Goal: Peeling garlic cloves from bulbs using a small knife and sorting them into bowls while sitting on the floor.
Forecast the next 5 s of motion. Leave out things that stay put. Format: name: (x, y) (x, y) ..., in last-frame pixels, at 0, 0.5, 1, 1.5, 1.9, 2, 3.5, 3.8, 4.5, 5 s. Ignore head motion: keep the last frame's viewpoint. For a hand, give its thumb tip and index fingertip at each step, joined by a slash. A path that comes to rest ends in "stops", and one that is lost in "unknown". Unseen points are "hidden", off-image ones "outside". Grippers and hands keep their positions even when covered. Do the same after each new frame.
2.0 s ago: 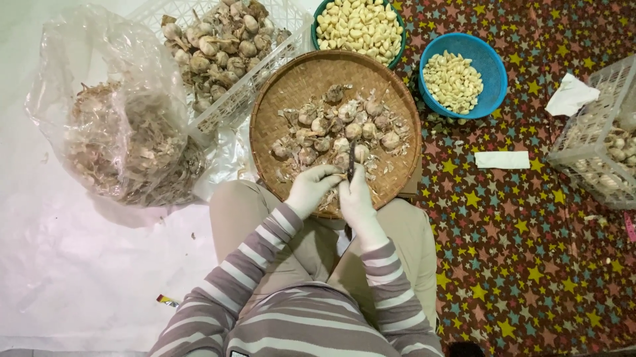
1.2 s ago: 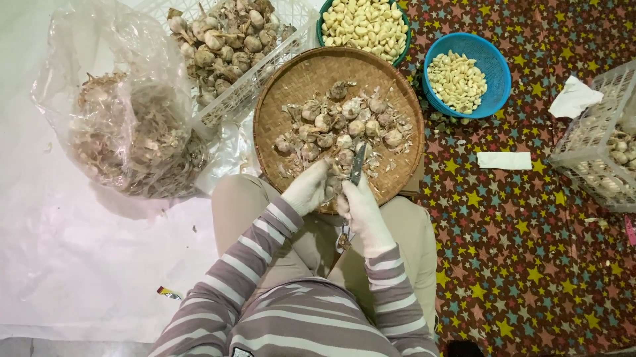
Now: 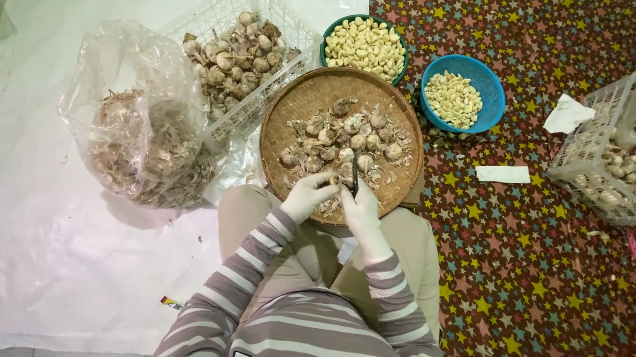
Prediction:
small dark knife: (355, 178) (354, 183) (340, 185) (360, 177) (365, 177) (376, 175) (346, 181) (353, 179) (356, 179) (348, 178)
plump garlic clove: (335, 179) (336, 185) (334, 183) (339, 180) (341, 177) (336, 177) (339, 185) (342, 185) (344, 188) (338, 185)
left hand: (339, 190)/(337, 172) (342, 196)/(337, 177) (340, 195)/(339, 181) (339, 188)/(341, 176) (333, 180)/(338, 171) (331, 179)/(337, 172) (340, 191)/(327, 153) (339, 190)/(330, 156) (340, 192)/(334, 161) (343, 190)/(341, 180)
right hand: (341, 188)/(340, 184) (348, 194)/(350, 171) (338, 203)/(340, 182) (351, 192)/(355, 174) (356, 188)/(363, 175) (364, 188)/(373, 173) (347, 201)/(349, 184) (344, 195)/(347, 183) (348, 190)/(347, 181) (344, 197)/(344, 185)

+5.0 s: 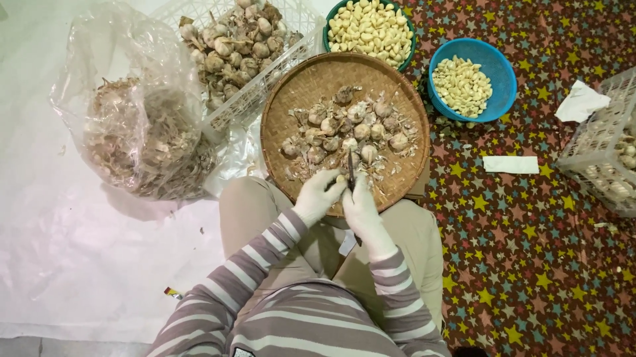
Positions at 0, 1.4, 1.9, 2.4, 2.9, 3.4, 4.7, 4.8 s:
small dark knife: (351, 173) (355, 174) (369, 173) (348, 174) (366, 172) (376, 178) (353, 178) (347, 177)
left hand: (346, 185)/(344, 174) (341, 188)/(343, 173) (338, 179)/(342, 167) (333, 174)/(335, 161) (339, 178)/(338, 165) stops
right hand: (346, 192)/(347, 180) (347, 191)/(349, 177) (357, 181)/(359, 173) (344, 189)/(349, 170) (352, 180)/(355, 169) (352, 183)/(357, 172) (348, 188)/(353, 168) (343, 191)/(350, 168)

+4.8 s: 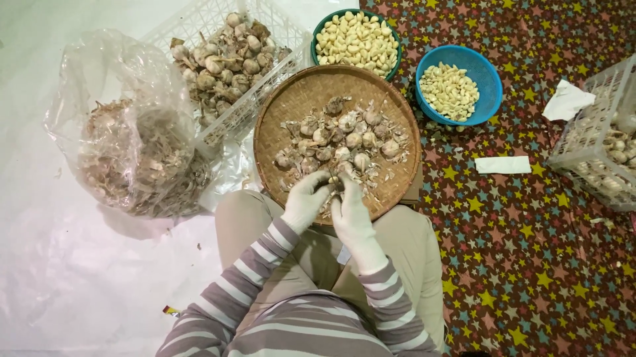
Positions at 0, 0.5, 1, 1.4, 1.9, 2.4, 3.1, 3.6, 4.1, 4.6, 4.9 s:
right hand: (335, 198)/(341, 175) (336, 198)/(337, 177) (336, 200)/(340, 177) (339, 197)/(342, 175) (336, 195)/(343, 177) (338, 199)/(339, 177) (340, 197)/(340, 176) (344, 205)/(346, 182) (346, 210)/(346, 185) (344, 204)/(341, 181) (340, 206)/(340, 181)

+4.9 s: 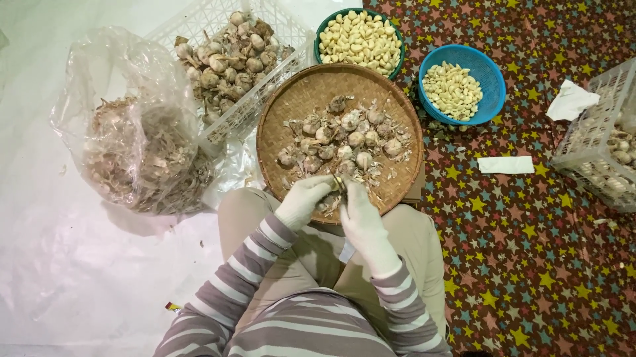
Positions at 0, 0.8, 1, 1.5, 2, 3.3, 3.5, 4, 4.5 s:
small dark knife: (340, 186) (348, 177) (341, 186) (331, 186) (342, 186) (355, 172) (358, 177) stops
left hand: (332, 185)/(335, 176) (332, 183)/(335, 179) (330, 182)/(332, 177) (328, 188)/(332, 183) (326, 183)/(327, 182) (325, 180)/(329, 166) (322, 176)/(323, 170) (330, 184)/(323, 175) (330, 187)/(323, 170)
right hand: (343, 206)/(343, 181) (343, 194)/(343, 176) (341, 199)/(339, 179) (342, 208)/(338, 183) (339, 199)/(337, 177) (347, 180)/(346, 173) (347, 180)/(348, 175) (330, 185)/(335, 178) (335, 190)/(337, 177)

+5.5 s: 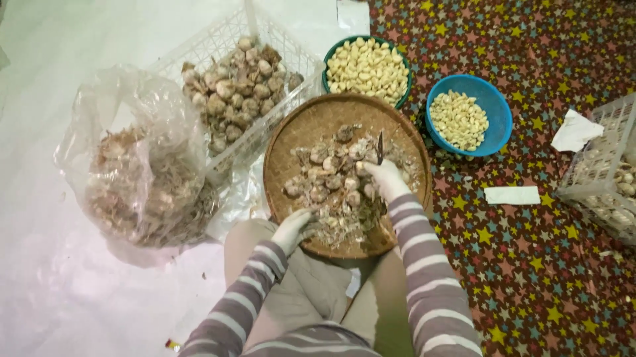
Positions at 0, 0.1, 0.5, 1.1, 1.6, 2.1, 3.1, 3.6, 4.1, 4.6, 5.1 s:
small dark knife: (380, 152) (380, 129) (382, 115) (364, 200) (337, 216) (338, 215) (377, 215) (357, 214) (347, 227) (348, 224) (360, 220)
plump garlic clove: (364, 167) (365, 143) hidden hidden hidden hidden hidden hidden hidden hidden hidden
slender garlic clove: hidden hidden hidden hidden hidden hidden (332, 212) (341, 221) (338, 228) (342, 233) (343, 227)
left hand: (309, 211)/(314, 206) (308, 211)/(313, 206) (307, 209)/(313, 206) (310, 220)/(312, 214) (316, 227)/(318, 222) (318, 241)/(322, 235) (331, 217)/(334, 208) (340, 228)/(338, 215) (339, 234)/(337, 225) (342, 239)/(342, 233) (340, 228)/(343, 218)
right hand: (363, 162)/(367, 159) (365, 144)/(369, 142) (365, 119)/(376, 116) (357, 206)/(366, 185) (332, 226)/(338, 220) (336, 223)/(339, 213) (355, 218)/(354, 216) (345, 226)/(349, 218) (343, 243)/(348, 225) (346, 246)/(350, 225) (352, 240)/(352, 222)

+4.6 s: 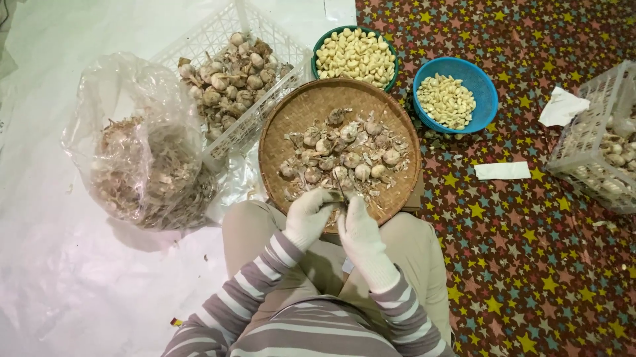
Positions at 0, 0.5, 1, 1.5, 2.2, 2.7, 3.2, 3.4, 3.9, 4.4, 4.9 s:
small dark knife: (342, 194) (353, 188) (351, 185) (364, 186) (363, 192) (345, 194) (345, 190) (334, 198) (337, 193) (339, 198) (346, 195)
slender garlic clove: (336, 201) (338, 198) (335, 196) (320, 199) (333, 194) (334, 198) (333, 200) (330, 198) (330, 201) (333, 199) (327, 199)
left hand: (336, 207)/(336, 201) (334, 199)/(337, 190) (340, 213)/(336, 186) (300, 177)/(323, 178) (331, 195)/(332, 184) (336, 198)/(337, 189) (329, 199)/(332, 192) (329, 196)/(333, 189) (327, 199)/(328, 194) (334, 203)/(333, 190) (323, 208)/(326, 190)
right hand: (341, 214)/(344, 195) (345, 206)/(345, 191) (344, 203)/(342, 199) (346, 191)/(361, 177) (353, 201)/(347, 196) (337, 208)/(342, 196) (338, 207)/(336, 198) (332, 213)/(336, 197) (332, 210)/(333, 195) (337, 210)/(338, 194) (343, 202)/(345, 183)

